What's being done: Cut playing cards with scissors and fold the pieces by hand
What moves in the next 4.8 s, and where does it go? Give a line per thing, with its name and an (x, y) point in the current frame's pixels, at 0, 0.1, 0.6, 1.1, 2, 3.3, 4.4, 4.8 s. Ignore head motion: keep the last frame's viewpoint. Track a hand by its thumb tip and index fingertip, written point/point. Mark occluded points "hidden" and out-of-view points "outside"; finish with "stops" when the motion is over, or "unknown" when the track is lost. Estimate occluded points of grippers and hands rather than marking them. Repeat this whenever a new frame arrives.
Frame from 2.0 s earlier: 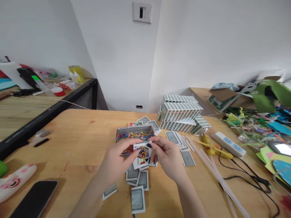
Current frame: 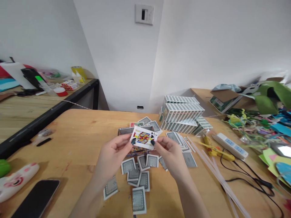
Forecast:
jack of spades playing card: (144, 138) (146, 139) (142, 153) (142, 159) (145, 160) (143, 161) (143, 158) (143, 155)
left hand: (134, 143)/(135, 137) (139, 149)/(142, 143) (139, 147)/(139, 148) (140, 147)/(141, 144) (139, 149)/(141, 147) (137, 151)/(138, 147) (137, 149)/(140, 146) (135, 148)/(142, 148)
right hand: (153, 141)/(153, 145) (157, 139)/(155, 140) (149, 145)/(148, 148) (150, 146)/(147, 148) (150, 145)/(151, 144) (148, 146)/(147, 147) (148, 145)/(147, 147) (150, 142)/(149, 150)

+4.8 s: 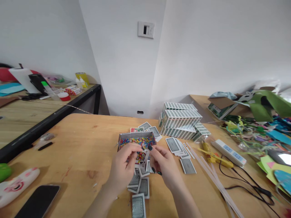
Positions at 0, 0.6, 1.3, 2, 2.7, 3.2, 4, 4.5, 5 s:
jack of spades playing card: (144, 160) (142, 159) (145, 161) (140, 163) (142, 163) (139, 165) (137, 162) (138, 163) (133, 164)
left hand: (137, 153)/(143, 153) (139, 153)/(144, 150) (141, 155)/(147, 154) (139, 150)/(142, 150) (141, 152)/(142, 157) (139, 151)/(138, 158) (136, 149)/(137, 154) (137, 151)/(139, 155) (133, 149)/(133, 155)
right hand: (150, 147)/(150, 155) (149, 158)/(145, 153) (147, 155)/(141, 158) (143, 154)/(137, 155) (144, 153)/(146, 162) (141, 156)/(138, 160) (142, 156)/(133, 157) (141, 155)/(135, 160) (140, 164)/(130, 161)

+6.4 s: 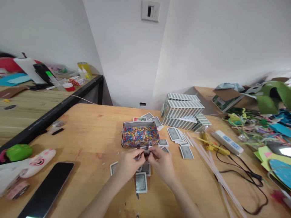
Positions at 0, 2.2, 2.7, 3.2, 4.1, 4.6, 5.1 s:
jack of spades playing card: (146, 153) (145, 168) (149, 163) (145, 159) (145, 164) stops
left hand: (142, 156)/(147, 152) (142, 161)/(140, 166) (141, 159)/(145, 157) (143, 154)/(146, 153) (143, 158)/(147, 156) stops

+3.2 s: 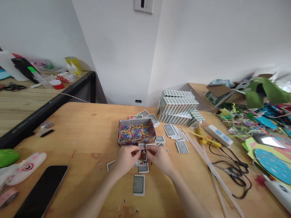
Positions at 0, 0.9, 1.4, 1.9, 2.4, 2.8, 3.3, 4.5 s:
jack of spades playing card: (142, 157) (143, 162) (143, 161) (143, 161) (143, 162) (143, 158) (142, 159) (143, 150)
left hand: (140, 152)/(143, 151) (141, 155)/(145, 153) (141, 156)/(145, 154) (139, 155)/(144, 153) (140, 155)/(144, 152) (140, 153)/(142, 149) (140, 148)/(141, 150) (138, 149)/(138, 146)
right hand: (149, 153)/(145, 157) (147, 155)/(145, 156) (149, 155)/(145, 155) (149, 154)/(145, 154) (147, 154)/(146, 155) (147, 152)/(146, 150) (147, 148)/(147, 152) (151, 146)/(149, 149)

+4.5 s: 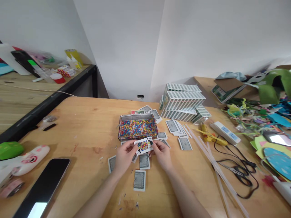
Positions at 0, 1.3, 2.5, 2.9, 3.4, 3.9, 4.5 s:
jack of spades playing card: (144, 146) (143, 146) (151, 148) (152, 140) (151, 144) (146, 143) (148, 146)
left hand: (138, 146)/(138, 142) (139, 145)/(141, 142) (150, 144)/(150, 141) (148, 135)/(147, 132) (146, 137)/(146, 133) (144, 136)/(146, 134) (144, 136)/(147, 135)
right hand: (152, 143)/(150, 145) (150, 145)/(148, 146) (154, 143)/(154, 142) (156, 135)/(154, 134) (155, 135)/(153, 134) (151, 136)/(150, 136) (153, 136)/(151, 137)

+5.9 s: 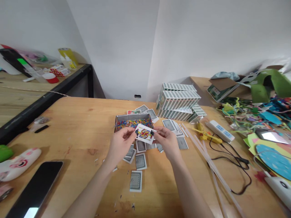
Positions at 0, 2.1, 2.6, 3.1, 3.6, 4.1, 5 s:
jack of spades playing card: (145, 134) (132, 156) (124, 158) (124, 143) stops
black-handled scissors: hidden (233, 184) (184, 164) (157, 155) (152, 161) (148, 171) (146, 170)
left hand: (137, 133)/(137, 132) (126, 154)/(127, 152) (129, 155)/(126, 146) (122, 147)/(118, 137) (124, 147)/(122, 145) (124, 150)/(118, 141) (121, 149)/(115, 136)
right hand: (153, 132)/(153, 131) (241, 194)/(242, 199) (189, 170)/(184, 169) (181, 163)/(152, 172) (156, 175)/(152, 181) (145, 188)/(149, 184) (150, 185)/(144, 187)

